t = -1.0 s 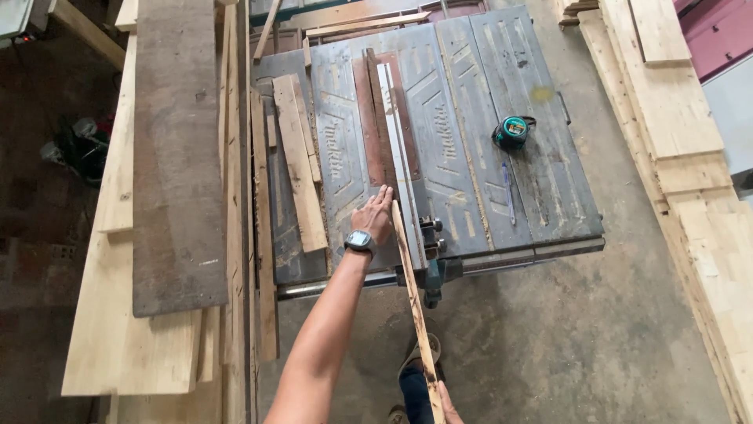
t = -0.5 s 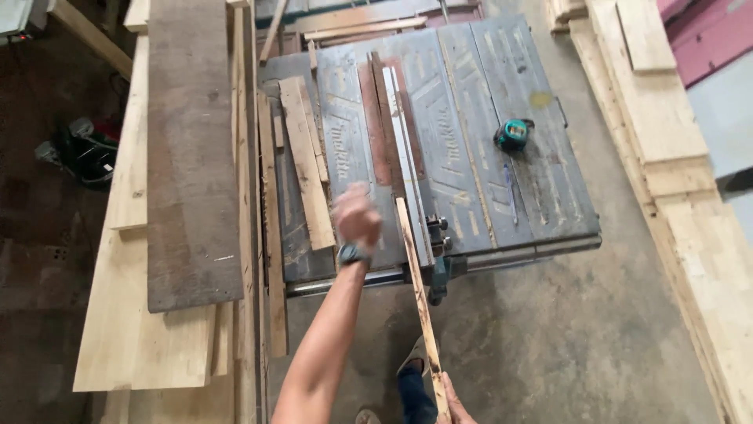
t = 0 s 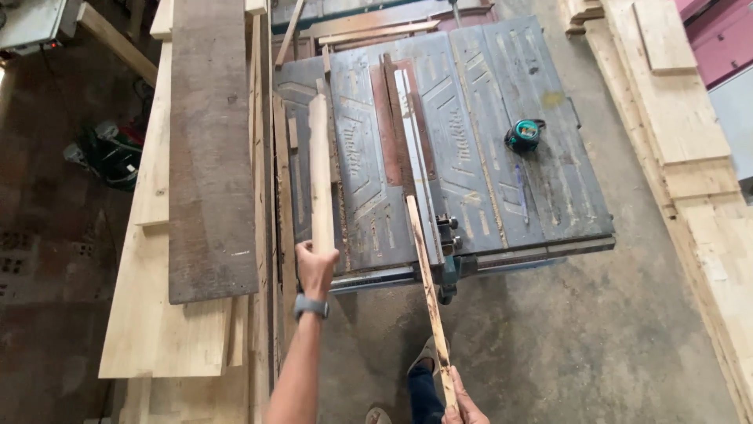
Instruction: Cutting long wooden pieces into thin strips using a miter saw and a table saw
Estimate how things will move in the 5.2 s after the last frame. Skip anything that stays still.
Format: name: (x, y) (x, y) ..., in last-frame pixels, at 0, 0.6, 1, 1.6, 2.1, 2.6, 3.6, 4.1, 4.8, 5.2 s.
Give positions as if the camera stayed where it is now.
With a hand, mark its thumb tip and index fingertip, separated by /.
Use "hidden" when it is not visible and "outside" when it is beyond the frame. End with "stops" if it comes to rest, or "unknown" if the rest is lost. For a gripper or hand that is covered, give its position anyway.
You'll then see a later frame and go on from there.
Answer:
pale wooden push board: (320, 177) (374, 251) (374, 251) (373, 239) (379, 229) (408, 222) (411, 201) (414, 191) (412, 173) (414, 164)
thin dark brown wooden strip: (398, 124) (400, 122) (399, 121) (398, 118) (397, 113) (383, 99) (374, 97) (371, 95) (366, 85) (363, 76)
thin reddish wooden offcut: hidden hidden hidden hidden hidden hidden (379, 94) (380, 91) (377, 82) (378, 79)
left hand: (337, 254)/(316, 247) (347, 329)/(348, 331) (342, 321)/(342, 333) (342, 306)/(339, 321) (360, 293)/(361, 305) (421, 269)/(417, 284) (432, 245)/(426, 257) (436, 235)/(428, 245) (439, 219)/(427, 227) (439, 207)/(426, 216)

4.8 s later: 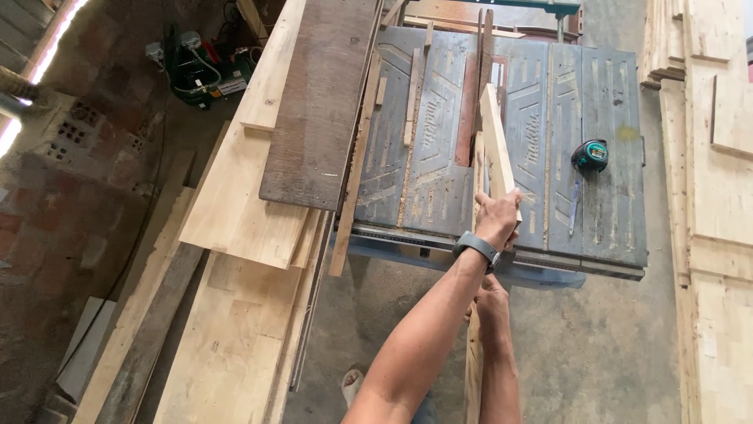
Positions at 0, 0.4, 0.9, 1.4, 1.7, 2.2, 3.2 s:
long pale wooden strip with dark marks: (475, 300) (480, 294) (494, 277) (500, 258) (495, 252) (558, 217) (551, 200)
pale wooden push board: (498, 153) (498, 148) (498, 129) (490, 108) (480, 105) (470, 105) (390, 160)
thin dark brown wooden strip: (486, 64) (484, 56) (483, 44) (493, 26) stops
left hand: (517, 195)/(498, 202) (517, 187)/(497, 194) (515, 166)/(492, 175) (498, 139)/(480, 150) (481, 136)/(477, 151) (462, 142)/(461, 155) (379, 277)/(365, 267)
right hand: (471, 288)/(470, 270) (480, 282)/(478, 258) (489, 244)/(491, 225) (494, 203)/(504, 189) (492, 197)/(503, 183) (547, 241)/(563, 211) (543, 228)/(564, 206)

